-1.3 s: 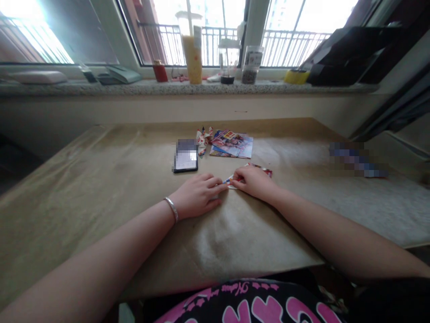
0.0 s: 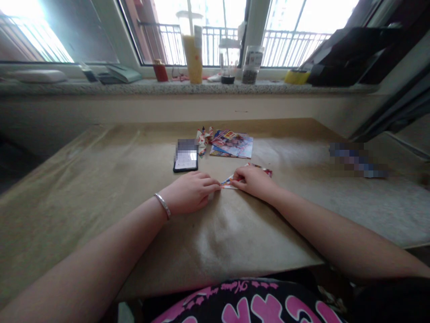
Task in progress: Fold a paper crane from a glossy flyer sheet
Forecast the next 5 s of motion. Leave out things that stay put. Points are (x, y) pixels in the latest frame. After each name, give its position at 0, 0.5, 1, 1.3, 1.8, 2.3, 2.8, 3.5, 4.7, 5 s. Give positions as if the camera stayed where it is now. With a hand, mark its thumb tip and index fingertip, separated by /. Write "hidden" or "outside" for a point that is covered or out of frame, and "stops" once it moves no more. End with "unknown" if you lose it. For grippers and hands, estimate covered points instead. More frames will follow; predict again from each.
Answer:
left hand: (209, 195)/(222, 191) (206, 192)/(221, 191) (210, 194)/(223, 189) (216, 197)/(225, 186) stops
right hand: (232, 182)/(236, 184) (232, 183)/(236, 184) (232, 182)/(236, 183) (231, 179)/(235, 182) (230, 187)/(224, 188) (235, 188)/(233, 189) (231, 187)/(229, 186) (238, 185)/(238, 187) (255, 183)/(255, 188) (260, 183)/(257, 187)

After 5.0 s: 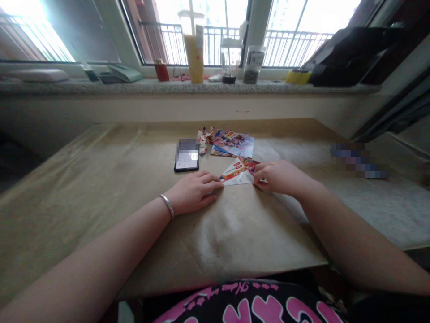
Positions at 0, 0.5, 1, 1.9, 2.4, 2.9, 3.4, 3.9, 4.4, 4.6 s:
folded glossy flyer sheet: (241, 173) (241, 173) (241, 173) (234, 172) (227, 175) (227, 179) (228, 180) (230, 180) (230, 184) (230, 184)
left hand: (217, 197)/(225, 187) (215, 196)/(224, 188) (211, 192)/(219, 191) (207, 193)/(214, 191) (210, 188)/(218, 184) (214, 203)/(227, 191) (216, 203)/(228, 195) (219, 203)/(228, 197) (217, 196)/(222, 197) (214, 190)/(219, 187)
right hand: (261, 183)/(258, 188) (264, 183)/(261, 187) (267, 183)/(263, 188) (250, 182)/(255, 179) (245, 175)/(247, 171) (241, 174)/(238, 164) (240, 176)/(235, 165) (247, 168)/(247, 171) (243, 181)/(236, 176) (241, 188)/(235, 177)

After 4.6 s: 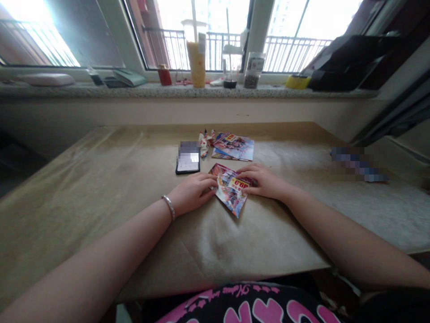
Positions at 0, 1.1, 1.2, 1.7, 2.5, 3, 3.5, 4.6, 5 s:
left hand: (215, 192)/(220, 189) (215, 186)/(217, 179) (213, 183)/(215, 183) (215, 193)/(220, 192) (189, 158)/(190, 149) (219, 181)/(225, 174) (223, 194)/(229, 192) (223, 208)/(234, 198) (224, 210)/(236, 198)
right hand: (241, 190)/(236, 180) (240, 194)/(234, 176) (241, 193)/(236, 174) (242, 188)/(240, 171) (241, 184)/(236, 177) (238, 190)/(233, 177) (243, 179)/(235, 175) (247, 190)/(242, 182) (243, 182)/(242, 182)

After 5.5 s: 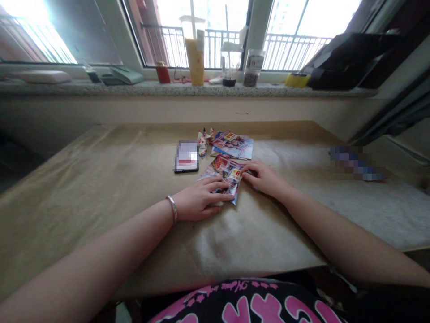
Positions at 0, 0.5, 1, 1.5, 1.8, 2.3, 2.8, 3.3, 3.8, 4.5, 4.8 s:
folded glossy flyer sheet: (225, 178) (225, 177) (225, 175) (226, 176) (226, 176) (226, 174) (227, 175) (227, 168) (224, 168) stops
left hand: (220, 210)/(235, 199) (220, 210)/(237, 196) (220, 210)/(237, 196) (221, 210)/(236, 197) (221, 210)/(237, 196) (222, 208)/(234, 193) (224, 196)/(230, 159) (225, 184)/(229, 147) (224, 180)/(225, 150) stops
right hand: (242, 175)/(240, 176) (244, 172)/(240, 173) (243, 167)/(242, 158) (245, 169)/(242, 168) (240, 173)/(240, 167) (237, 172)/(241, 172) (231, 176)/(238, 181) (233, 169)/(237, 171) (239, 168)/(240, 165) (237, 172)/(235, 175) (236, 172)/(236, 173)

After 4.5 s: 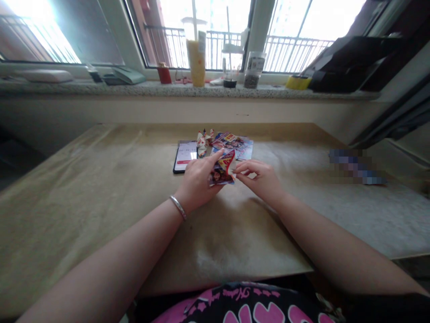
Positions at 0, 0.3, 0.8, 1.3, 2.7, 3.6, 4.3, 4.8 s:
folded glossy flyer sheet: (222, 169) (223, 167) (226, 174) (226, 178) (229, 179) (227, 174) stops
left hand: (225, 181)/(224, 151) (223, 180)/(224, 149) (222, 189)/(228, 173) (231, 202)/(233, 184) (233, 198)/(231, 160) (228, 184)/(226, 151) (230, 179)/(230, 167) (228, 177)/(230, 173)
right hand: (236, 174)/(234, 177) (235, 174)/(234, 175) (236, 169)/(236, 166) (236, 168)/(235, 166) (237, 171)/(237, 170) (243, 168)/(240, 165) (236, 173)/(233, 169) (235, 175)/(233, 173)

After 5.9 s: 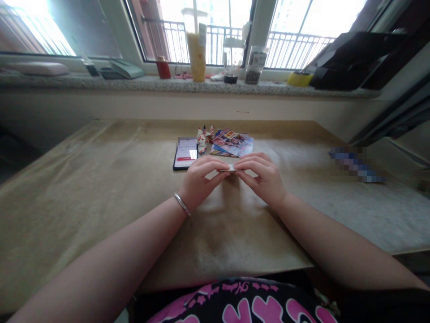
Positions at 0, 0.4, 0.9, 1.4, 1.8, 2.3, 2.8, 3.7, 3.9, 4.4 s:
left hand: (230, 173)/(230, 171) (227, 172)/(227, 171) (226, 170)/(227, 171) (226, 172)/(225, 174) (226, 172)/(224, 175) (226, 172)/(224, 176) (226, 174)/(224, 177) (228, 177)/(226, 179) (227, 176)/(224, 180) (225, 173)/(222, 177)

